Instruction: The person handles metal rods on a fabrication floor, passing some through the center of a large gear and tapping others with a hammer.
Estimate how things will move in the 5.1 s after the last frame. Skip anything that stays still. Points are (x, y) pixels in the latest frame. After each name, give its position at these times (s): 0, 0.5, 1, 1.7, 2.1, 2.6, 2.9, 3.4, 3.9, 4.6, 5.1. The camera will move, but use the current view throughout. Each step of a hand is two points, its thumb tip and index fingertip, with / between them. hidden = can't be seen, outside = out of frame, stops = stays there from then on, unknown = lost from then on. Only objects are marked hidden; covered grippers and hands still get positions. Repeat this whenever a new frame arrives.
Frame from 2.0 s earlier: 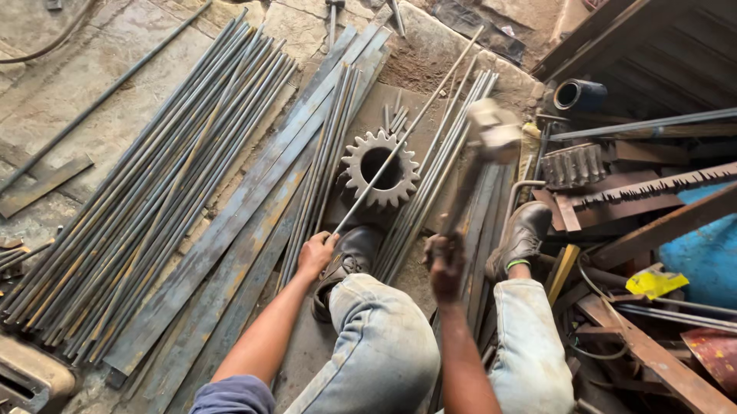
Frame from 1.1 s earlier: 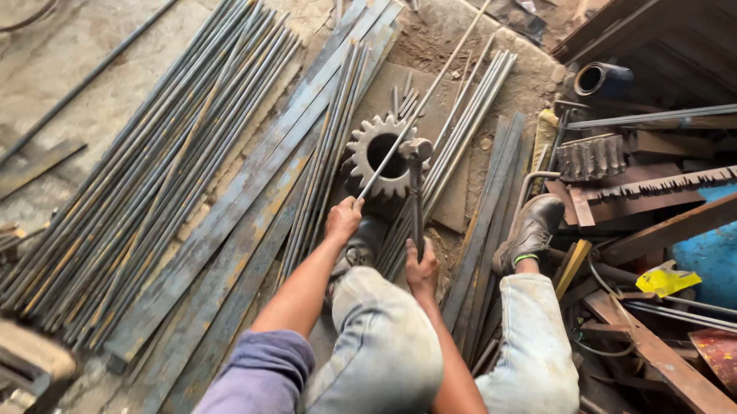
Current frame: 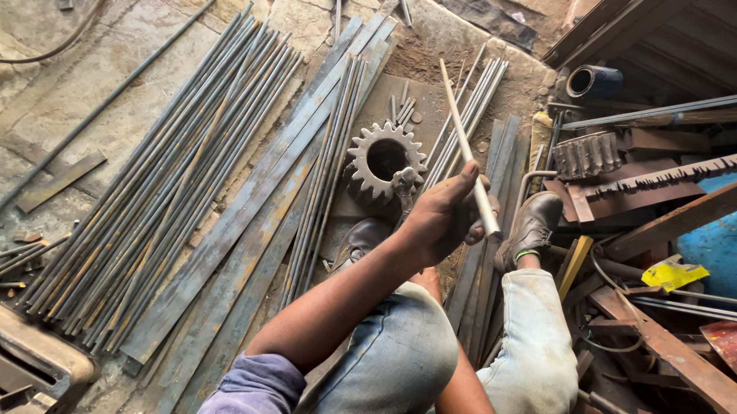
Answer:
long thin metal rod: (465, 147) (440, 157) (389, 152) (374, 201) (426, 212) (462, 192) (370, 220) (398, 164) (330, 240) (289, 284) (303, 274)
hammer with metal pipe handle: (407, 198) (405, 190) (493, 157) (412, 214) (410, 201) (409, 199) (416, 219) (469, 165) (453, 157) (496, 116) (458, 143)
left hand: (466, 164)/(487, 184) (428, 179)/(449, 200) (324, 257)/(324, 266) (313, 301)/(318, 308) (423, 219)/(431, 237) (457, 185)/(478, 205) (375, 220)/(378, 230) (335, 244)/(329, 238) (297, 286)/(291, 280) (244, 346)/(238, 340) (239, 347)/(236, 364)
right hand: (411, 261)/(416, 259) (411, 244)/(410, 254) (470, 230)/(447, 233) (417, 252)/(417, 276) (417, 253)/(414, 279) (418, 256)/(414, 278) (430, 249)/(424, 267) (452, 228)/(436, 228) (448, 223)/(434, 231) (471, 190)/(453, 198) (454, 179)/(435, 196)

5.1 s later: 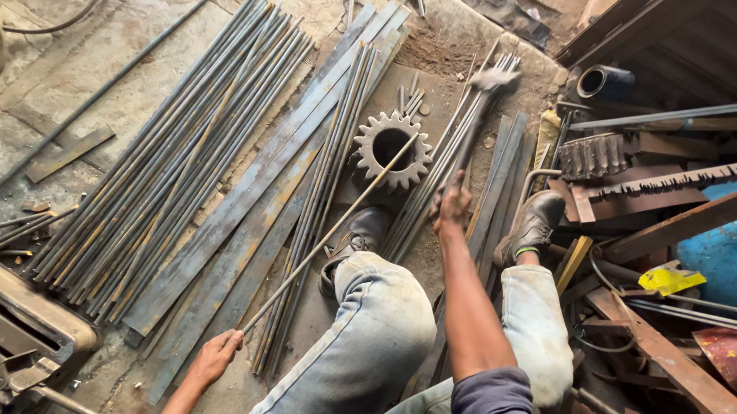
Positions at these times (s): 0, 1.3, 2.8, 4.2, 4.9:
long thin metal rod: (306, 261) (405, 219) (384, 194) (430, 107) (544, 138)
hammer with metal pipe handle: (470, 136) (499, 285) (627, 271) (523, 206) (532, 232)
left hand: (241, 331)/(238, 347) (383, 261)/(383, 268) (322, 289)/(326, 268) (364, 193)/(356, 207) (542, 176)/(572, 180)
right hand: (464, 173)/(444, 189) (498, 299)/(470, 305) (572, 324)/(566, 328) (511, 228)/(513, 231) (517, 234)/(525, 249)

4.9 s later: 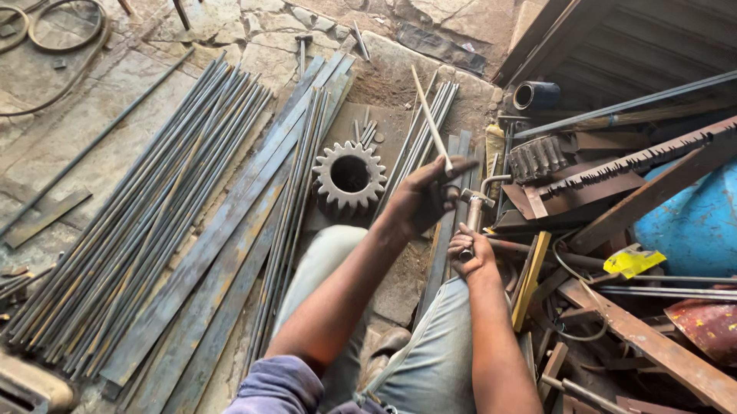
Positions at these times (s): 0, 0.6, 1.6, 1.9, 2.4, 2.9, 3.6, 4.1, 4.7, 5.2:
long thin metal rod: (433, 127) (378, 137) (368, 132) (362, 134) (366, 132) (370, 129) (369, 131) (365, 129) stops
hammer with metal pipe handle: (473, 219) (472, 212) (472, 218) (459, 232) (467, 241) stops
left hand: (437, 156)/(462, 156) (353, 196)/(364, 205) (315, 219)/(310, 226) (310, 217)/(305, 225) (307, 211)/(301, 220) (309, 210)/(301, 222) (310, 210)/(302, 220) (311, 209)/(305, 220) stops
right hand: (462, 223)/(469, 235) (468, 224)/(469, 231) (471, 229)/(475, 234) (466, 222)/(458, 226) (480, 226)/(465, 230) stops

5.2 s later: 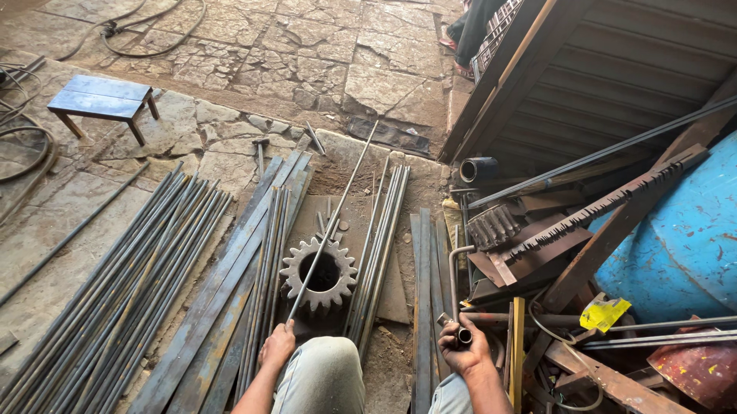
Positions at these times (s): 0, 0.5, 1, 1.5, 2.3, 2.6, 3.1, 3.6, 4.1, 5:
long thin metal rod: (333, 223) (331, 225) (332, 228) (337, 228) (336, 226) (336, 226) (336, 225) (336, 225) (335, 225) (357, 250)
left hand: (291, 316)/(286, 327) (291, 316)/(284, 326) (293, 317)/(280, 318) (292, 319)/(271, 309) (290, 318)/(272, 310) (290, 318)/(273, 310) (290, 317)/(273, 313) (290, 316)/(274, 314) (293, 316)/(280, 323) (339, 302)/(349, 313)

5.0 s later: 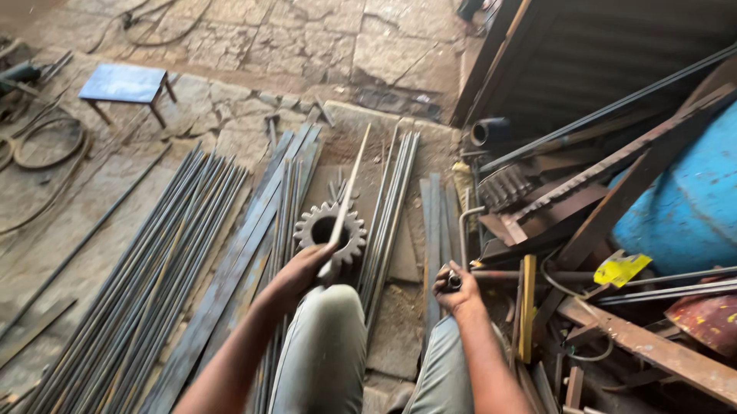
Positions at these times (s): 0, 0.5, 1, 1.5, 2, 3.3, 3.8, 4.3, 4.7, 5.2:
long thin metal rod: (346, 201) (377, 173) (343, 201) (352, 187) (358, 175) (354, 232) (384, 211) (339, 227) (331, 260) (320, 311)
hammer with metal pipe handle: (448, 281) (458, 282) (463, 240) (412, 213) (356, 247) (366, 247) (371, 252) (372, 250) (406, 210) (368, 249)
left hand: (330, 249)/(341, 259) (382, 199)/(395, 212) (332, 242)/(346, 250) (322, 290)/(326, 306) (325, 272)/(329, 285) (350, 281)/(365, 284) (394, 235)/(413, 255) (320, 292)/(320, 301) (279, 387)/(273, 383) outside
right hand: (451, 260)/(450, 267) (461, 267)/(456, 273) (452, 263)/(448, 262) (416, 272)/(409, 278) (377, 280)/(378, 296) (383, 308)/(385, 312) (383, 304)/(388, 316) (380, 294)/(385, 313) (407, 264)/(397, 276) (374, 291)/(382, 301)

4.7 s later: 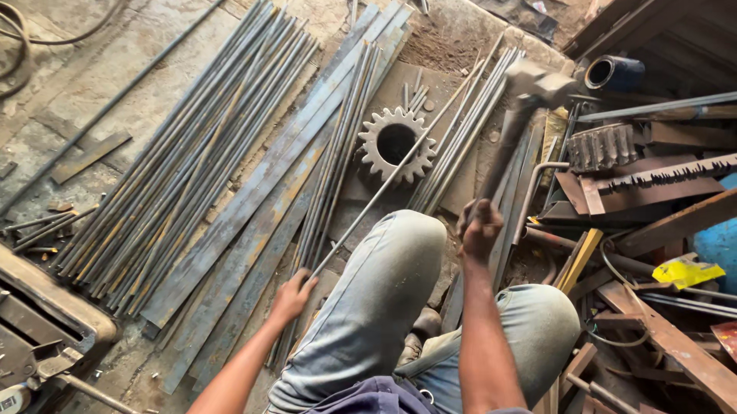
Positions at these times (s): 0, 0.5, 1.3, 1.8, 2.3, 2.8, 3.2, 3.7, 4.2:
long thin metal rod: (391, 176) (367, 223) (450, 193) (476, 188) (374, 213) (390, 185) (384, 195) (387, 221) (483, 211)
hammer with metal pipe handle: (507, 144) (439, 175) (426, 175) (425, 169) (428, 182) (491, 158) (442, 192) (437, 193) (434, 175)
left hand: (315, 280)/(310, 275) (281, 346)/(277, 343) (447, 195)/(461, 211) (467, 180)/(488, 199) (378, 214)/(375, 224) (328, 274)/(333, 283) (318, 292)/(322, 303) (394, 220)/(399, 227) (474, 191)/(497, 187)
right hand: (487, 204)/(468, 213) (433, 221)/(436, 233) (424, 248)/(423, 250) (425, 244)/(423, 253) (429, 237)/(424, 251) (475, 215)/(457, 216) (433, 243)/(438, 241) (432, 250)/(437, 252) (439, 246)/(448, 237)

